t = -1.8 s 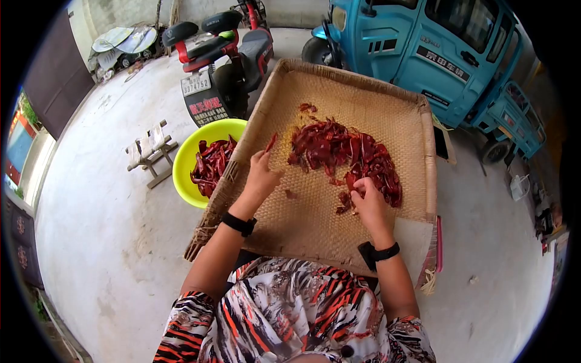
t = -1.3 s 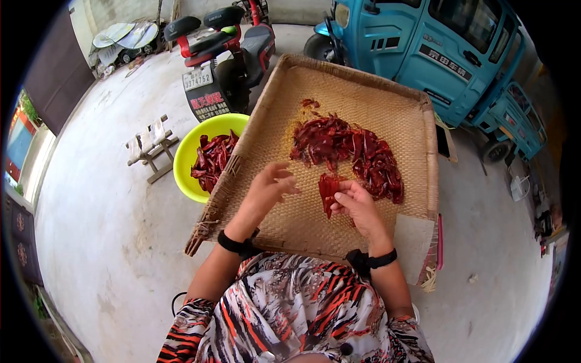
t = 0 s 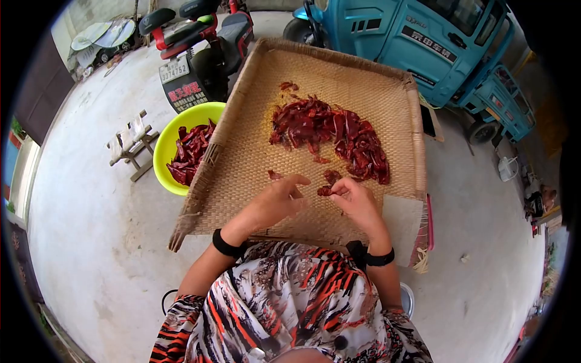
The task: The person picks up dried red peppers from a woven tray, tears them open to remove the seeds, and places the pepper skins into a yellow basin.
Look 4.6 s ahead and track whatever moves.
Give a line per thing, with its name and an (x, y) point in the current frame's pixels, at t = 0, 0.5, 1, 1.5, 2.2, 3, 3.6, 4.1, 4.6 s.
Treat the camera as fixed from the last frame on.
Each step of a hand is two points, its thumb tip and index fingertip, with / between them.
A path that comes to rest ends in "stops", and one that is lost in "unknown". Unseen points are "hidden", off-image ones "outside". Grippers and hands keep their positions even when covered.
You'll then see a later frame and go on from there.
slender dried red pepper: (328, 191) (230, 129) hidden hidden hidden hidden hidden hidden hidden
pointed dried red pepper: hidden (345, 154) (316, 158) (277, 163) hidden hidden hidden hidden hidden
dark dried red pepper: hidden hidden hidden hidden hidden (377, 162) (308, 187) (227, 141) hidden
dried red pepper: hidden hidden hidden hidden hidden hidden (388, 175) (382, 174) (371, 173)
left hand: (306, 199)/(305, 185) (212, 139)/(216, 142) (246, 154)/(246, 147) (262, 157)/(265, 162) (248, 157)/(249, 151) (211, 148)/(212, 144) (305, 179)/(305, 182) (215, 140)/(218, 145) (251, 156)/(252, 148)
right hand: (333, 197)/(335, 191) (343, 159)/(343, 150) (333, 151)/(336, 145) (329, 167)/(327, 158) (326, 147)/(328, 143) (375, 169)/(381, 157) (321, 197)/(316, 185) (374, 180)/(383, 168) (368, 180)/(372, 174)

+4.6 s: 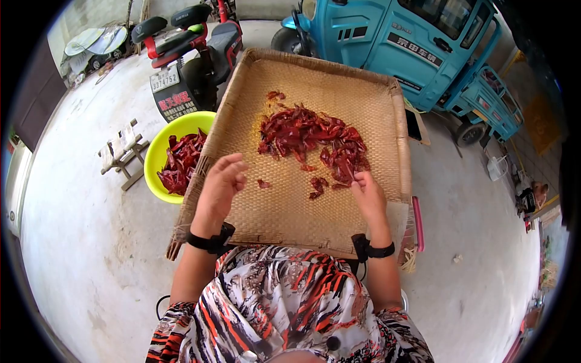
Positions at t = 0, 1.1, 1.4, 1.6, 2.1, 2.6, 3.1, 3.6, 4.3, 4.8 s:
small dried red pepper: hidden (350, 180) (304, 195) (278, 175) hidden hidden hidden hidden hidden hidden
small dried red pepper: hidden hidden hidden hidden (344, 170) (294, 195) hidden hidden hidden hidden
small dried red pepper: hidden hidden hidden hidden hidden hidden (346, 180) (319, 190) hidden hidden
left hand: (240, 164)/(240, 156) (249, 171)/(251, 165) (297, 210)/(297, 207) (276, 185)/(276, 192) (204, 157)/(204, 153) (287, 191)/(287, 195) (193, 152)/(188, 148) (288, 193)/(291, 186) (198, 159)/(178, 149) (202, 162)/(195, 162)
right hand: (353, 184)/(357, 179) (343, 182)/(348, 182) (305, 198)/(304, 196) (317, 187)/(319, 182) (342, 174)/(348, 164) (296, 205)/(297, 190) (348, 184)/(353, 179) (323, 198)/(323, 195) (379, 175)/(391, 167) (410, 175)/(411, 181)

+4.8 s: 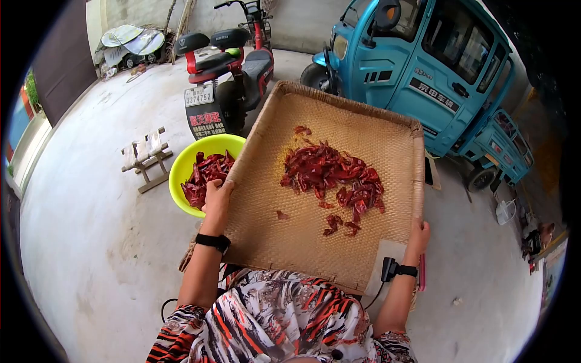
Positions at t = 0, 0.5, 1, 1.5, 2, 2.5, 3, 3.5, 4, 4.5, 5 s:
plump dried red pepper: hidden hidden (267, 228) (276, 231) (293, 227) (228, 173) hidden hidden hidden hidden hidden
long dried red pepper: hidden hidden hidden hidden hidden hidden hidden (305, 236) (233, 157) hidden hidden
dried red pepper: hidden hidden hidden hidden hidden hidden hidden hidden hidden (335, 213) (308, 219)
left hand: (230, 183)/(221, 181) (216, 177)/(211, 177) (244, 193)/(237, 181) (275, 237)/(277, 224) (294, 231)/(294, 225) (225, 181)/(220, 165) (297, 236)/(299, 221) (305, 226)/(304, 222) (216, 166)/(219, 166) (285, 212)/(288, 207) (299, 221)/(300, 212)
right hand: (419, 217)/(419, 223) (428, 215)/(424, 219) (400, 221)/(409, 216) (303, 242)/(304, 231) (300, 228)/(301, 222) (343, 223)/(346, 216) (343, 217)/(341, 210) (309, 233)/(309, 224) (325, 229)/(328, 221) (337, 221)/(343, 216) (322, 228)/(321, 225)

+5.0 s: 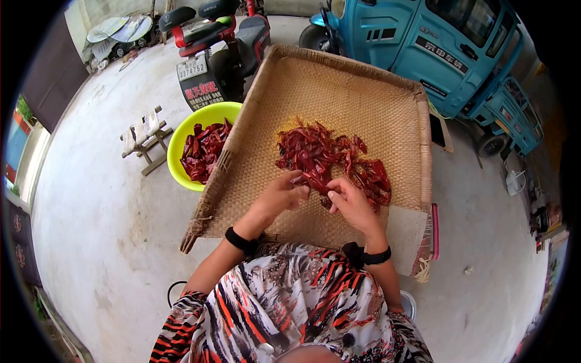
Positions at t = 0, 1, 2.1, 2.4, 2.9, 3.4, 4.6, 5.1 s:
tapered dried red pepper: hidden hidden (253, 165) (253, 165) (253, 165) (253, 165) (260, 150) (266, 143)
dried red pepper: hidden hidden hidden hidden (315, 187) (302, 190) hidden hidden
left hand: (305, 186)/(306, 176) (294, 179)/(295, 169) (294, 180)/(292, 173) (292, 177)/(294, 177) (232, 149)/(219, 140) (297, 181)/(297, 180) (265, 167)/(261, 160) (302, 189)/(300, 186)
right hand: (331, 193)/(329, 189) (337, 184)/(336, 181) (331, 185)/(334, 180) (315, 189)/(315, 183) (316, 192)/(317, 184) (309, 198)/(312, 190) (314, 198)/(317, 193) (316, 194)/(320, 185)

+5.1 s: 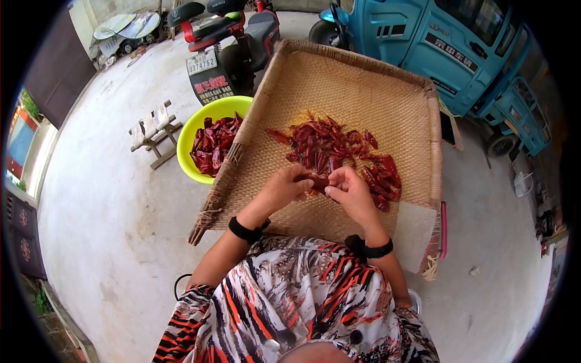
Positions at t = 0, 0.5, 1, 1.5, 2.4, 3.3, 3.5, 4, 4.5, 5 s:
dark dried red pepper: (315, 182) (216, 124) hidden hidden hidden hidden hidden hidden hidden hidden
dried red pepper: hidden hidden hidden (386, 191) (337, 197) hidden hidden hidden hidden hidden
glossy dried red pepper: hidden hidden hidden hidden hidden (353, 192) (330, 201) hidden hidden hidden
broad dried red pepper: hidden hidden hidden hidden hidden hidden hidden (371, 189) (342, 188) (336, 200)
left hand: (314, 182)/(311, 180) (235, 120)/(221, 114) (276, 154)/(280, 148) (234, 127)/(221, 107) (339, 204)/(341, 193) (322, 182)/(320, 175) (324, 182)/(324, 186) (245, 135)/(241, 127) (336, 186)/(337, 180) (335, 190)/(335, 192)
right hand: (327, 187)/(332, 178) (363, 176)/(361, 171) (380, 180)/(382, 172) (386, 196)/(391, 187) (347, 198)/(348, 191) (357, 198)/(357, 190) (343, 208)/(341, 198) (373, 196)/(374, 186) (351, 198)/(350, 193) (345, 205)/(340, 200)

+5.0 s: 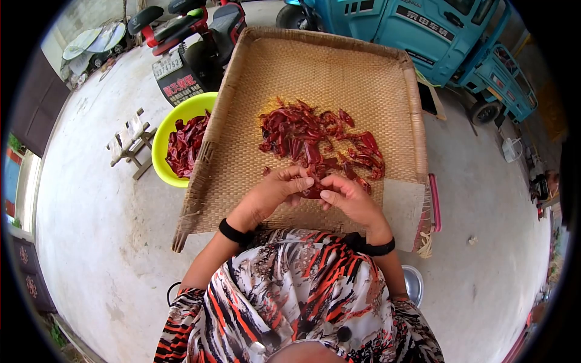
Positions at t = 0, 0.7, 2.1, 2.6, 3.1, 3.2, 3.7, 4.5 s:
bright dried red pepper: hidden hidden (368, 148) (311, 180) hidden hidden hidden hidden
small dried red pepper piece: hidden hidden hidden (381, 172) (382, 169) (382, 170) (330, 188) hidden
left hand: (309, 178)/(310, 179) (201, 128)/(193, 124) (206, 133)/(195, 128) (307, 175)/(306, 171) (193, 128)/(194, 124) (206, 134)/(206, 127) (318, 192)/(320, 186) (220, 130)/(217, 122)
right hand: (323, 192)/(318, 187) (373, 158)/(380, 147) (369, 159)/(376, 152) (323, 195)/(319, 184) (385, 175)/(389, 166) (383, 178)/(388, 169) (338, 198)/(338, 188) (379, 181)/(382, 176)

